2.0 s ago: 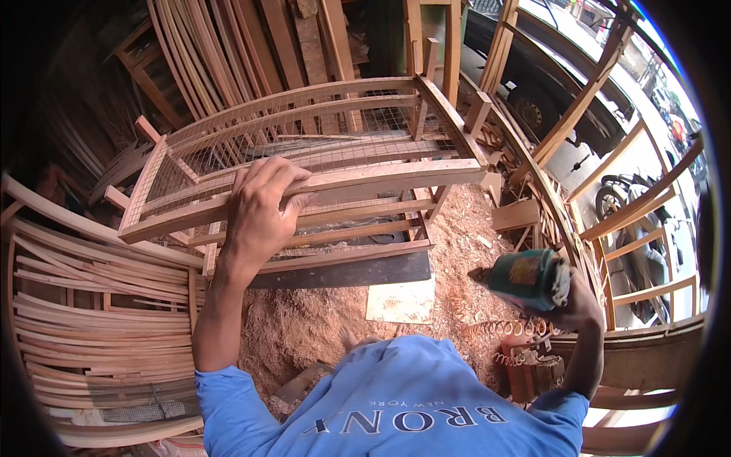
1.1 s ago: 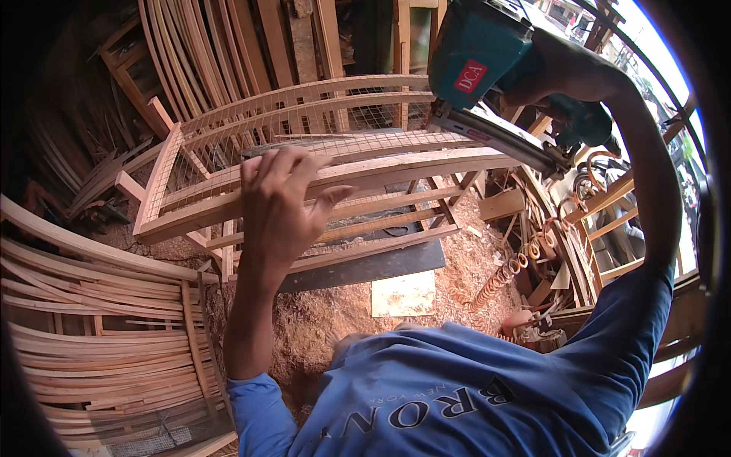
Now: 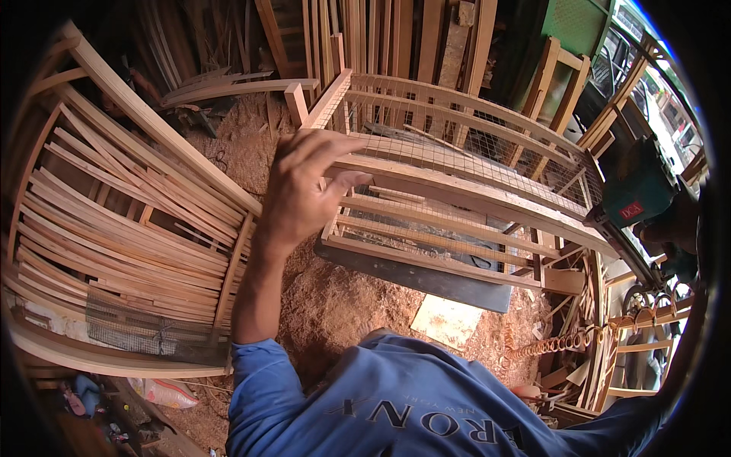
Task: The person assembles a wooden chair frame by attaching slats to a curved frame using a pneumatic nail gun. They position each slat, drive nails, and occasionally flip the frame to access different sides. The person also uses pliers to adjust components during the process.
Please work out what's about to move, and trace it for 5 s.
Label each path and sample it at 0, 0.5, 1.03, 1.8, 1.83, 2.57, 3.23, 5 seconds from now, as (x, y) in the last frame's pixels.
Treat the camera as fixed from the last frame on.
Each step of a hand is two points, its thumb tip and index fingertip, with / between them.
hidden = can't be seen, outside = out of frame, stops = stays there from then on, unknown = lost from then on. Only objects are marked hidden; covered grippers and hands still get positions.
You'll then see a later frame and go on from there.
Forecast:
teal pneumatic nail gun: (634, 203) (545, 202) (478, 164) (392, 106) (393, 106) (376, 82) (419, 75) (582, 376)
left hand: (370, 179)/(364, 145) (358, 161)/(357, 143) (336, 173)/(354, 147) (322, 170)/(354, 155) (322, 170)/(354, 155) (317, 170)/(350, 117) (299, 141)/(347, 90) (573, 328)/(572, 323)
right hand: (618, 274)/(626, 232) (577, 261)/(596, 194) (524, 224)/(544, 148) (405, 132)/(432, 132) (407, 129)/(435, 131) (379, 105)/(414, 107) (425, 128)/(442, 78) (546, 392)/(548, 394)

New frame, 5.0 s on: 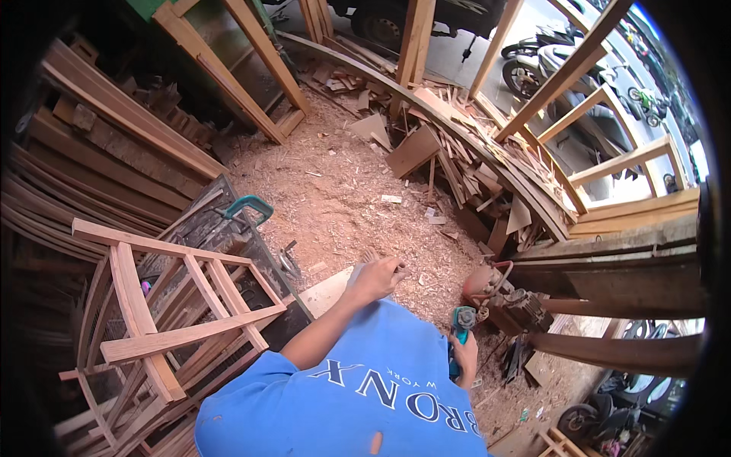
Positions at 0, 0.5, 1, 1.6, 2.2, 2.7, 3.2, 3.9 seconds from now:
teal pneumatic nail gun: (461, 329) (359, 162) (334, 243) (357, 385) outside (374, 448) (364, 446) (364, 446)
left hand: (403, 275)/(400, 266) (343, 276)/(343, 277) (419, 319)/(420, 319) (393, 404)/(390, 402) (457, 382)/(457, 380) (453, 384)/(452, 381) (382, 380)/(382, 377) (205, 399)/(208, 397)
right hand: (453, 336)/(464, 327) (392, 177)/(390, 169) (358, 230)/(341, 228) (373, 325)/(359, 335) (394, 406)/(386, 416) (399, 402)/(390, 410) (370, 318)/(364, 315) (291, 270)/(293, 265)

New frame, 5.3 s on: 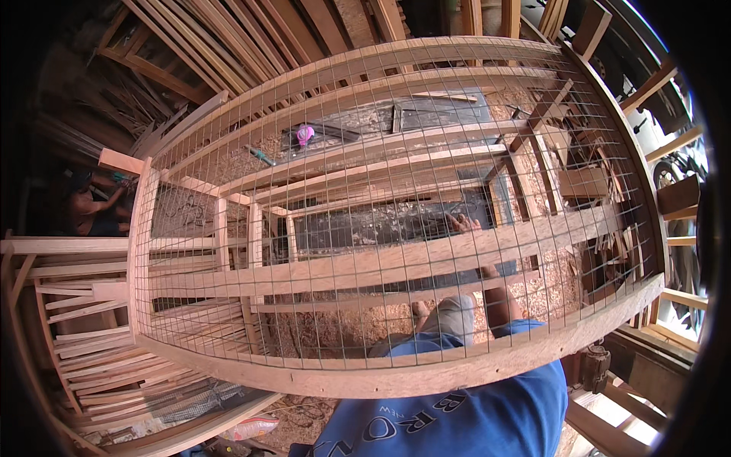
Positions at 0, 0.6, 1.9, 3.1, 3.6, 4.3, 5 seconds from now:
wooden slatted frame with wire mesh: (383, 217) (351, 198) (366, 165) (219, 201) (355, 193) (440, 315) (409, 355)
left hand: (344, 344)/(341, 334) (363, 331)/(362, 319) (384, 263)/(375, 258) (107, 388)/(109, 357) unknown

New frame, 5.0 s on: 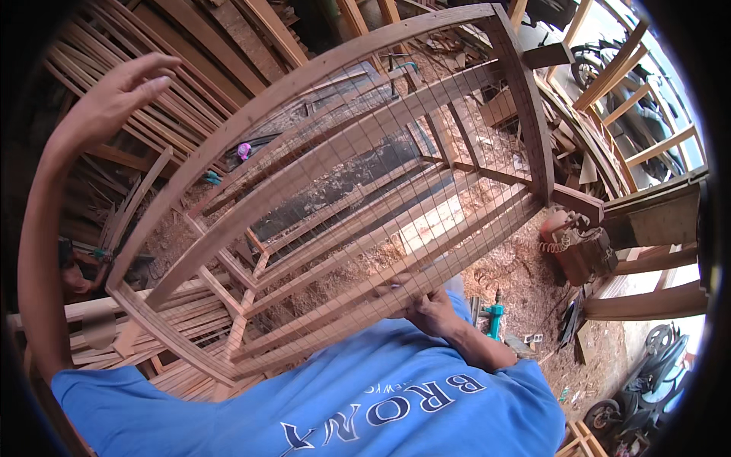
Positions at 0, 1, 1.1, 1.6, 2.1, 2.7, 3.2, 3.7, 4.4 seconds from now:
wooden slatted frame with wire mesh: (343, 200) (302, 139) (282, 127) (283, 136) (296, 164) (295, 147) (303, 151) (303, 104) (278, 130)
left hand: (171, 85)/(180, 68) (189, 263)/(178, 269) (186, 261)/(177, 265) (169, 269)/(159, 269) (174, 265)/(163, 262) (188, 273)/(172, 272) (188, 288)/(178, 287) (284, 269)/(280, 276) (410, 274)/(410, 279)
right hand: (419, 296)/(391, 275) (528, 88)/(506, 78) (507, 81)/(486, 73) (530, 61)/(519, 49) (497, 58)/(479, 47) (506, 86)/(488, 77) (478, 138)/(452, 136) (464, 117)/(448, 112) (404, 59)/(403, 63)

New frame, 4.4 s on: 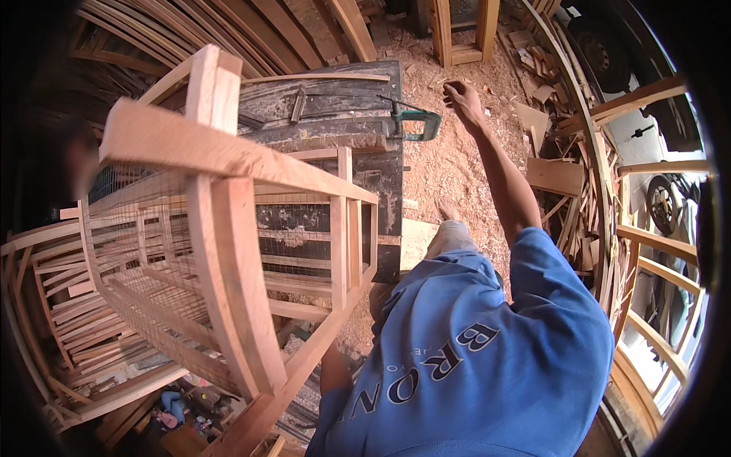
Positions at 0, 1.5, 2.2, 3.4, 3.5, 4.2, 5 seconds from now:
long thin wooden strip: hidden (587, 194) (117, 216) (145, 314) (145, 315) (152, 334) (147, 310)
left hand: (327, 312)/(328, 311) (346, 308)/(345, 305) (152, 377)/(146, 381) (127, 304)/(117, 302) (126, 304)/(116, 301) (134, 312)/(124, 305) (159, 318)/(127, 297)
right hand: (443, 87)/(442, 89) (592, 114)/(579, 86) outside (271, 395)/(235, 371) (272, 396)/(235, 371) (213, 377)/(174, 369) (180, 333)/(157, 326)

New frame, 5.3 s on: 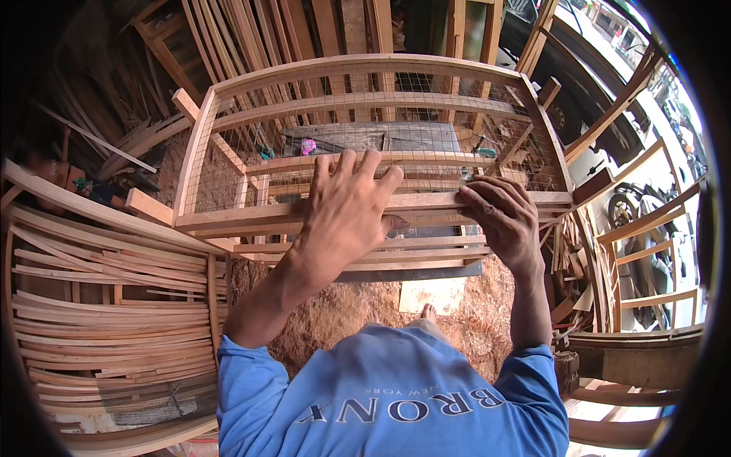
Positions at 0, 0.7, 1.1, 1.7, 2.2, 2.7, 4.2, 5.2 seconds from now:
wooden slatted frame with wire mesh: (371, 158) (371, 158) (371, 158) (371, 158) (371, 158) (374, 157) (396, 168) (369, 164)
long thin wooden strip: (397, 202) (396, 195) (398, 193) (397, 196) (401, 202) (408, 207) (436, 206) (407, 213)
left hand: (394, 219)/(390, 173) (382, 207)/(383, 172) (394, 215)/(383, 178) (375, 203)/(386, 178) (374, 208)/(384, 179) (371, 215)/(383, 183) (389, 214)/(373, 181) (379, 216)/(383, 186)
right hand: (463, 212)/(461, 187) (462, 210)/(457, 186) (469, 203)/(460, 187) (468, 207)/(457, 190) (465, 211)/(461, 193) (457, 216)/(458, 195) (422, 232)/(419, 204) (446, 229)/(433, 205)

